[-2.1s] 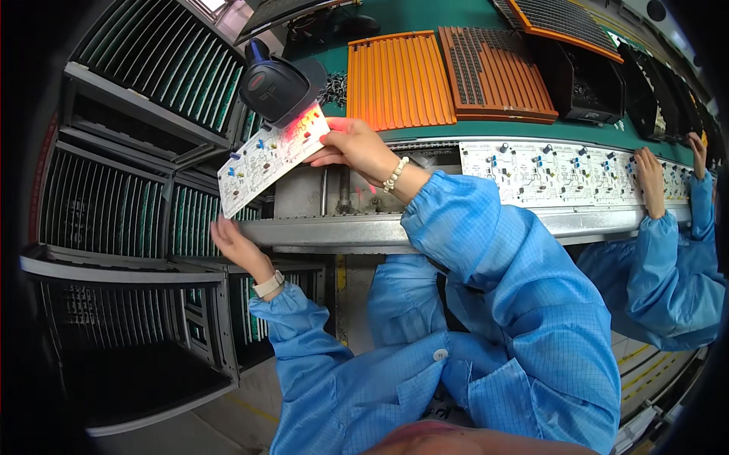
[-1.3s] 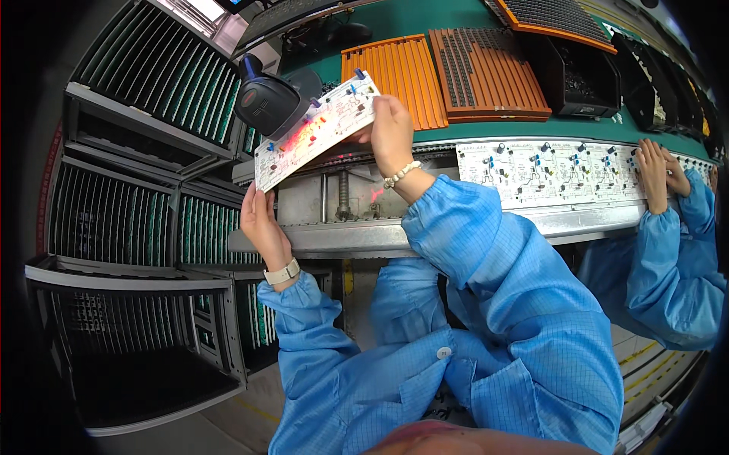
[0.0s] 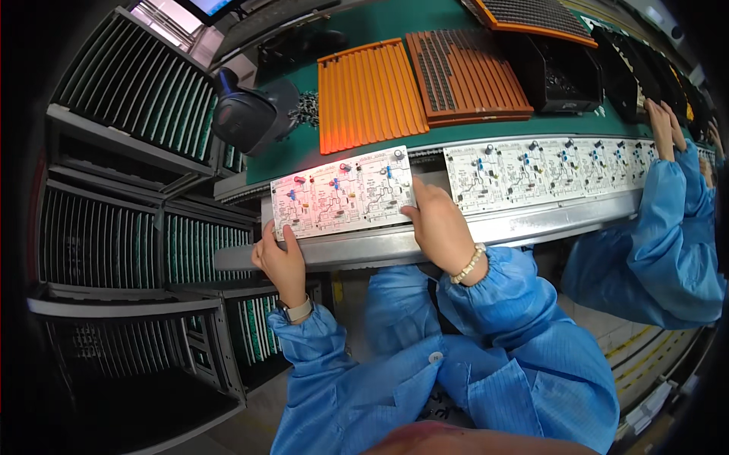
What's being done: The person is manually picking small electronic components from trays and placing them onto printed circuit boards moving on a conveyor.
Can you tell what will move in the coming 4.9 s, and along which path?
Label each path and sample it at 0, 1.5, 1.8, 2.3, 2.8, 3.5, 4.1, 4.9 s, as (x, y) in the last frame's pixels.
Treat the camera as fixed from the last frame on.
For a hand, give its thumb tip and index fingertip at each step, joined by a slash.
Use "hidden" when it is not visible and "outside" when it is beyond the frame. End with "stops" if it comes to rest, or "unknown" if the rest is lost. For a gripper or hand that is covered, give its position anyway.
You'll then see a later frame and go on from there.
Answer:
white circuit board with blue components: (343, 191) (394, 190) stops
small black chip: hidden hidden hidden hidden (447, 84) (459, 125) (468, 149) (455, 184)
left hand: (286, 227)/(274, 220) (377, 68)/(381, 52) (384, 66)/(388, 52) (395, 77)/(395, 77) (404, 111)/(400, 105) (411, 218)/(410, 210) (411, 218)/(411, 209) (435, 276)/(419, 214)
right hand: (408, 210)/(411, 180) (484, 131)/(480, 117) (461, 95)/(459, 89) (451, 88)/(449, 83) (451, 82)/(450, 80) (466, 133)/(462, 118) (476, 156)/(471, 142) (461, 191)/(458, 179)

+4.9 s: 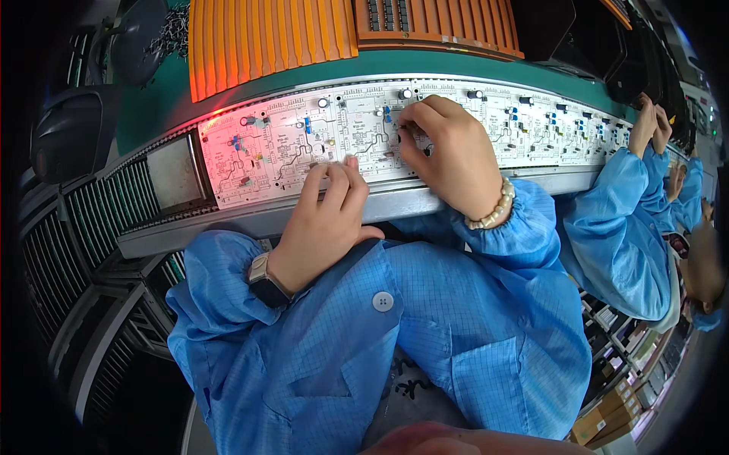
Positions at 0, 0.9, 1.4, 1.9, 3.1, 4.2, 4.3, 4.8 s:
small black chip: hidden hidden hidden hidden hidden hidden (402, 1) (365, 159)
left hand: (369, 230)/(350, 160) (368, 222)/(357, 160) (369, 216)/(355, 164) outside (274, 167)/(268, 155) (293, 190)/(298, 172) (289, 188)/(293, 169) (300, 184)/(302, 169)
right hand: (409, 136)/(408, 121) (418, 136)/(417, 120) (419, 148)/(418, 134) (434, 6)/outside outside (416, 0)/outside (414, 16)/outside (375, 165)/(372, 153)

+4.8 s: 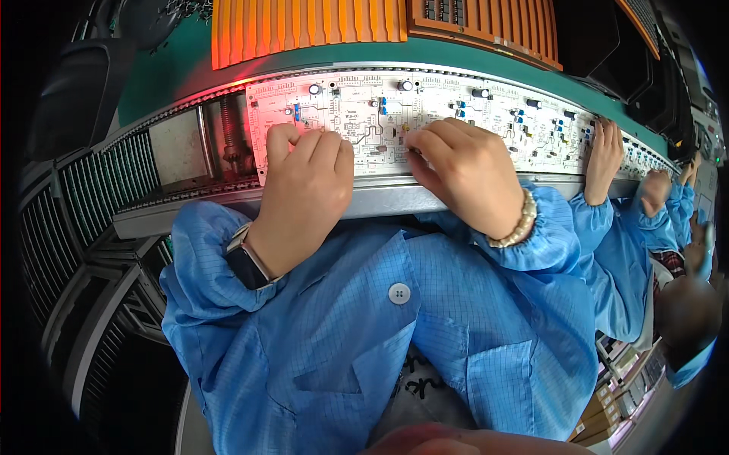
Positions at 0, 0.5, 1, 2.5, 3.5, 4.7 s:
small black chip: (409, 149) (406, 139) (402, 120) hidden hidden hidden
left hand: (337, 169)/(340, 153) (355, 200)/(341, 159) (360, 200)/(348, 154) (160, 54)/(157, 54) (193, 117)/(192, 103) (366, 125)/(365, 115)
right hand: (418, 156)/(418, 143) (413, 151)/(413, 136) (410, 131)/(411, 112) (593, 52)/(597, 53) (564, 32)/(564, 23) (591, 112)/(595, 100)

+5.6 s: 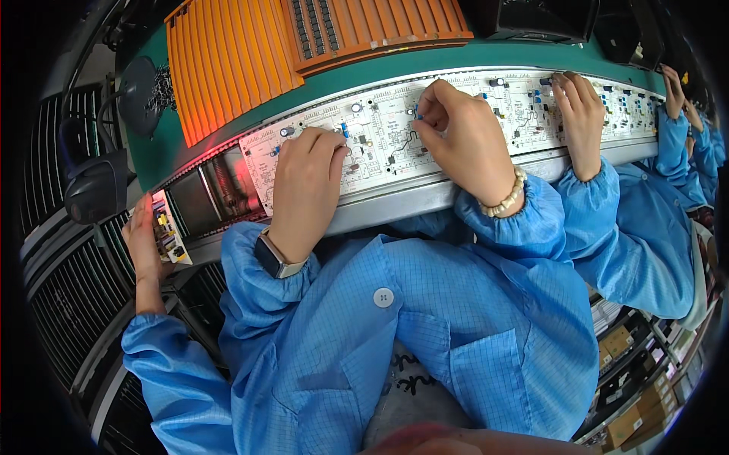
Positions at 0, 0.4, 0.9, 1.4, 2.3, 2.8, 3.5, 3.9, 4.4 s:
circuit board with yellow transformers: (163, 231) (163, 231) (163, 231) (163, 231) (163, 231) (163, 231) (196, 198) stops
left hand: (341, 152)/(339, 144) (346, 154)/(341, 141) (328, 169)/(321, 153) (299, 179)/(293, 174) (294, 204)/(286, 203) (219, 219)/(208, 215) (143, 234)/(143, 233) (139, 238)/(140, 227) (139, 233)/(138, 224)
right hand: (420, 123)/(426, 111) (421, 124)/(425, 107) (486, 88)/(485, 80) outside (358, 133)/(349, 116) (315, 159)/(307, 148) (290, 159)/(298, 138) (268, 170)/(276, 154) (252, 169)/(255, 168)

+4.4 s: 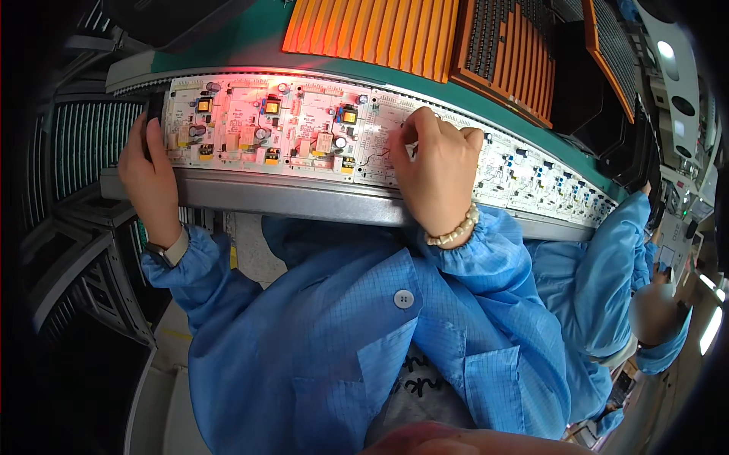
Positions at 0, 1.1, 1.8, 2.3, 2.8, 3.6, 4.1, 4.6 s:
circuit board with yellow transformers: (262, 125) (319, 127) (319, 127) (319, 127) (319, 127) (319, 127) (319, 127) (278, 120)
small black chip: hidden hidden hidden (434, 200) (431, 206) (429, 164) (428, 150) (423, 149)
left hand: (151, 123)/(146, 113) outside outside (355, 166)/(364, 158) (358, 166)/(368, 156) (357, 194)/(367, 166) (113, 134)/(104, 125) (146, 116)/(148, 116)
right hand: (401, 130)/(416, 133) (489, 40)/(487, 35) (509, 43)/(516, 44) (437, 209)/(443, 198) (430, 215)/(439, 203) (432, 174)/(438, 162) (430, 161)/(435, 149) (426, 155)/(431, 144)

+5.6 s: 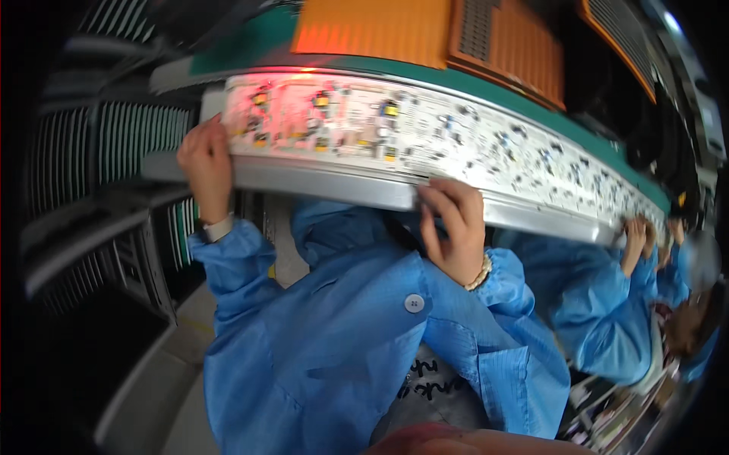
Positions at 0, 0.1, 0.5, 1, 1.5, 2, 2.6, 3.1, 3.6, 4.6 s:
white circuit board with blue components: hidden hidden hidden hidden (246, 267) (208, 251) (202, 71) (210, 59) (250, 40) (295, 7)
left hand: (212, 131)/(211, 120) (206, 140)/(203, 124) (215, 236)/(214, 232) (167, 236)/(169, 227) (261, 269)/(264, 269) (254, 256)/(257, 279) (158, 136)/(164, 118) (164, 129)/(167, 112) (192, 116)/(190, 96) (201, 68)/(208, 54)
right hand: (429, 212)/(425, 189) (412, 221)/(402, 200) (379, 217)/(359, 201) (368, 213)/(349, 196) (327, 233)/(306, 224) (276, 162)/(260, 149) (270, 42)/(261, 25) (288, 30)/(276, 7) outside/(343, 3) outside

